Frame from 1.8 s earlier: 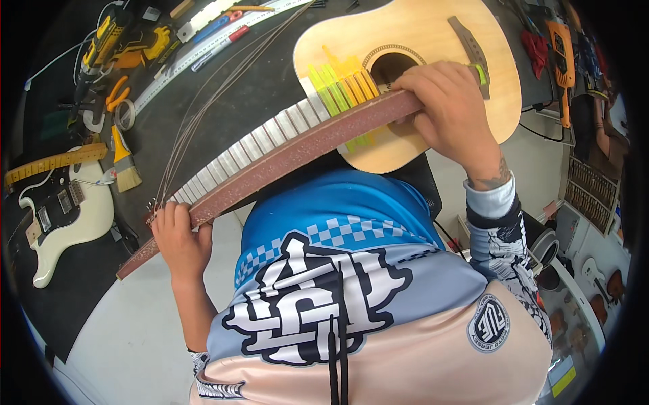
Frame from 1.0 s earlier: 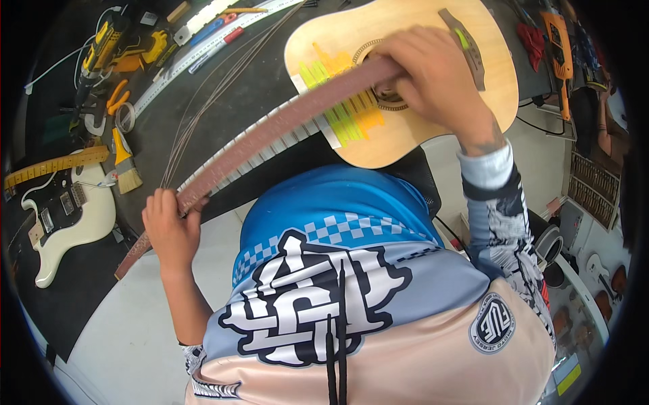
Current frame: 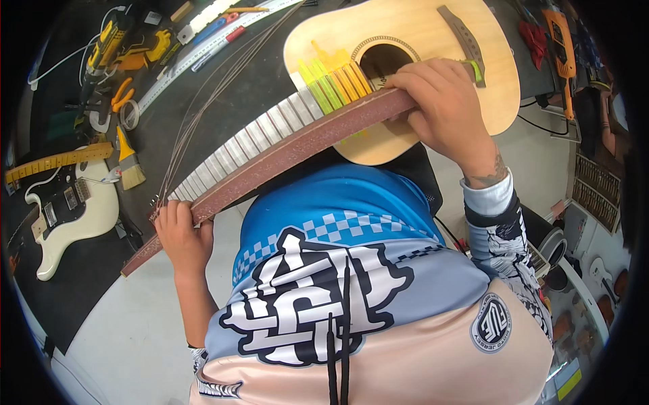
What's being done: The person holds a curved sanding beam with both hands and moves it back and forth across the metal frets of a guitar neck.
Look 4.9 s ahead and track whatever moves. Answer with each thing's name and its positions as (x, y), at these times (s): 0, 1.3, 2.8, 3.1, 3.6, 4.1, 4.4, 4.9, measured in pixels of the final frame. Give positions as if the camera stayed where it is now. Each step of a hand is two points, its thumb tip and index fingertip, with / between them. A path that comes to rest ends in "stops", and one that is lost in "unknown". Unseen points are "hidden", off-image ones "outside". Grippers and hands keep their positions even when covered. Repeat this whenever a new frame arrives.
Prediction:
long reddish-brown sanding beam: (292, 151) (290, 148) (274, 113) (291, 148) (285, 138) (268, 107) (286, 138) (290, 145)
left hand: (206, 209)/(190, 208) (205, 206)/(185, 202) (202, 192)/(179, 191) (206, 203)/(185, 201) (205, 197)/(183, 196) (198, 186)/(175, 186) (205, 198)/(184, 196) (201, 204)/(185, 198)
right hand: (407, 98)/(392, 78) (398, 100)/(392, 80) (392, 73)/(382, 53) (403, 97)/(395, 80) (401, 91)/(390, 71) (379, 63)/(374, 45) (396, 88)/(391, 68) (409, 96)/(397, 77)

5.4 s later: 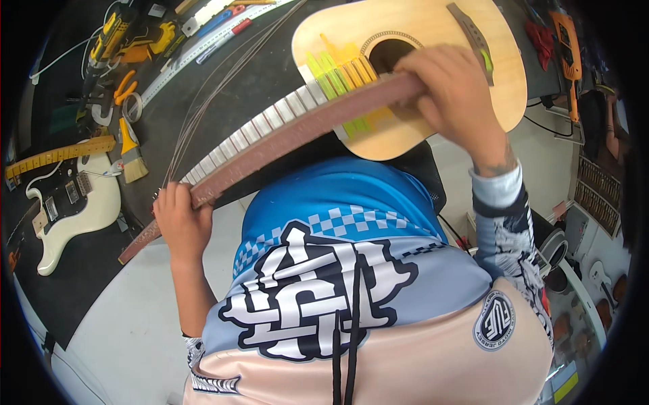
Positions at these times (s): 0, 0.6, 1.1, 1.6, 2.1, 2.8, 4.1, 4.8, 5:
long reddish-brown sanding beam: (293, 136) (298, 142) (298, 132) (300, 136) (282, 106) (249, 161) (277, 126) (295, 141) (279, 100)
left hand: (211, 191)/(189, 190) (214, 193)/(191, 195) (213, 190)/(189, 193) (214, 194)/(192, 195) (209, 179)/(186, 179) (211, 203)/(185, 178) (186, 211)/(172, 196) (189, 213)/(172, 204) (184, 204)/(165, 195)
right hand: (419, 84)/(404, 62) (423, 90)/(405, 68) (423, 88)/(407, 67) (420, 86)/(406, 66) (413, 62)/(385, 39) (435, 83)/(415, 51) (391, 75)/(378, 45) (392, 90)/(385, 60) (370, 63)/(367, 33)

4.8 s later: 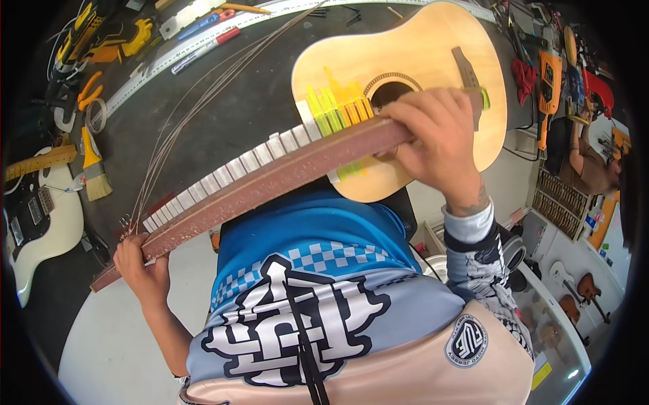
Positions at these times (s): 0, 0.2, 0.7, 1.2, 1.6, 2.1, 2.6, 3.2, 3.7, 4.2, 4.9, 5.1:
long reddish-brown sanding beam: (280, 176) (263, 130) (258, 130) (262, 124) (271, 140) (284, 169) (288, 174) (295, 185) (274, 140) (281, 169) (284, 175) (272, 146)
left hand: (161, 242)/(143, 233) (154, 231)/(134, 223) (151, 229)/(131, 222) (146, 227)/(126, 220) (145, 234)/(128, 225) (143, 240)/(129, 230) (145, 242)/(130, 232) (144, 249)/(132, 240) (140, 239)/(124, 235) (144, 248)/(129, 238) (143, 250)/(129, 238) (142, 240)/(124, 230)
right hand: (384, 131)/(386, 103) (367, 102)/(373, 71) (368, 112)/(371, 78) (374, 108)/(373, 77) (382, 119)/(379, 91) (388, 141)/(387, 105) (390, 146)/(388, 116) (399, 150)/(391, 124) (361, 96)/(366, 86) (385, 130)/(376, 103) (388, 135)/(379, 107) (366, 112)/(366, 83)

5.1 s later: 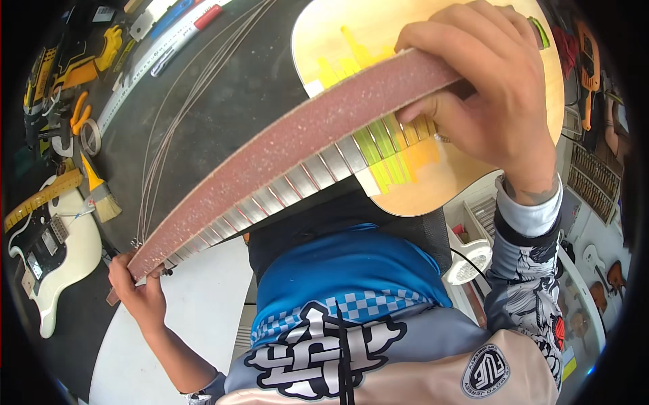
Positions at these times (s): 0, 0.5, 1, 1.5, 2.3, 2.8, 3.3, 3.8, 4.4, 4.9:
long reddish-brown sanding beam: (283, 145) (307, 189) (303, 182) (287, 144) (296, 160) (279, 123) (278, 109) (292, 126) (277, 109) (287, 128)
right hand: (410, 90)/(409, 46) (451, 130)/(439, 87) (445, 123)/(437, 77) (415, 88)/(417, 44) (435, 110)/(422, 66) (412, 97)/(413, 45) (409, 89)/(409, 39) (448, 92)/(416, 50) (408, 91)/(411, 47) (424, 93)/(415, 54)

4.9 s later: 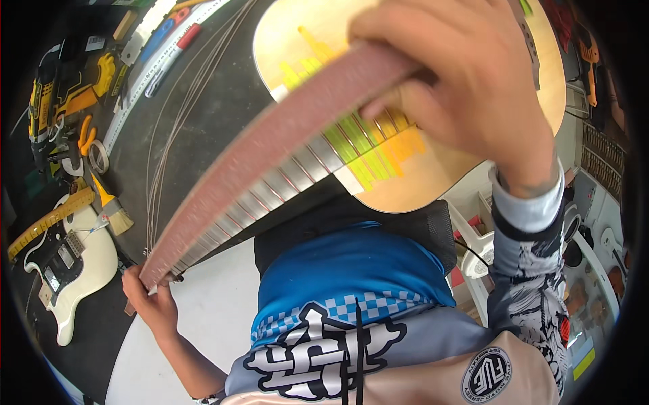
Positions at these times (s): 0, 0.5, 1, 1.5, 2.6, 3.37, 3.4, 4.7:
long reddish-brown sanding beam: (273, 136) (274, 136) (292, 178) (299, 194) (285, 172) (288, 179) (296, 192) (241, 127)
right hand: (395, 83)/(371, 44) (397, 92)/(371, 45) (415, 100)/(387, 72) (422, 124)/(401, 91) (418, 108)/(398, 70) (405, 108)/(390, 75) (409, 117)/(393, 84) (367, 76)/(360, 40)

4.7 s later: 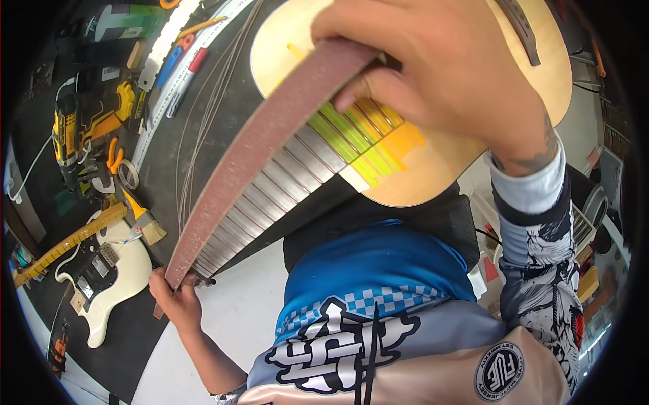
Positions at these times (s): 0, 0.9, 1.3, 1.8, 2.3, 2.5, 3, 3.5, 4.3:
long reddish-brown sanding beam: (260, 137) (273, 142) (306, 191) (312, 198) (309, 191) (265, 137) (261, 134) (258, 133) (309, 194)
left hand: (191, 276)/(172, 270) (196, 275)/(178, 270) (202, 283)/(188, 279) (204, 282)/(188, 275) (206, 280)/(189, 276) (198, 270)/(180, 264) (198, 268)/(178, 266) (199, 266)/(180, 265) (211, 282)/(197, 275)
right hand: (365, 78)/(348, 47) (391, 86)/(368, 51) (426, 120)/(398, 89) (433, 116)/(403, 84) (431, 118)/(407, 84) (385, 75)/(366, 42) (388, 74)/(367, 42) (381, 69)/(356, 36) (437, 128)/(415, 98)

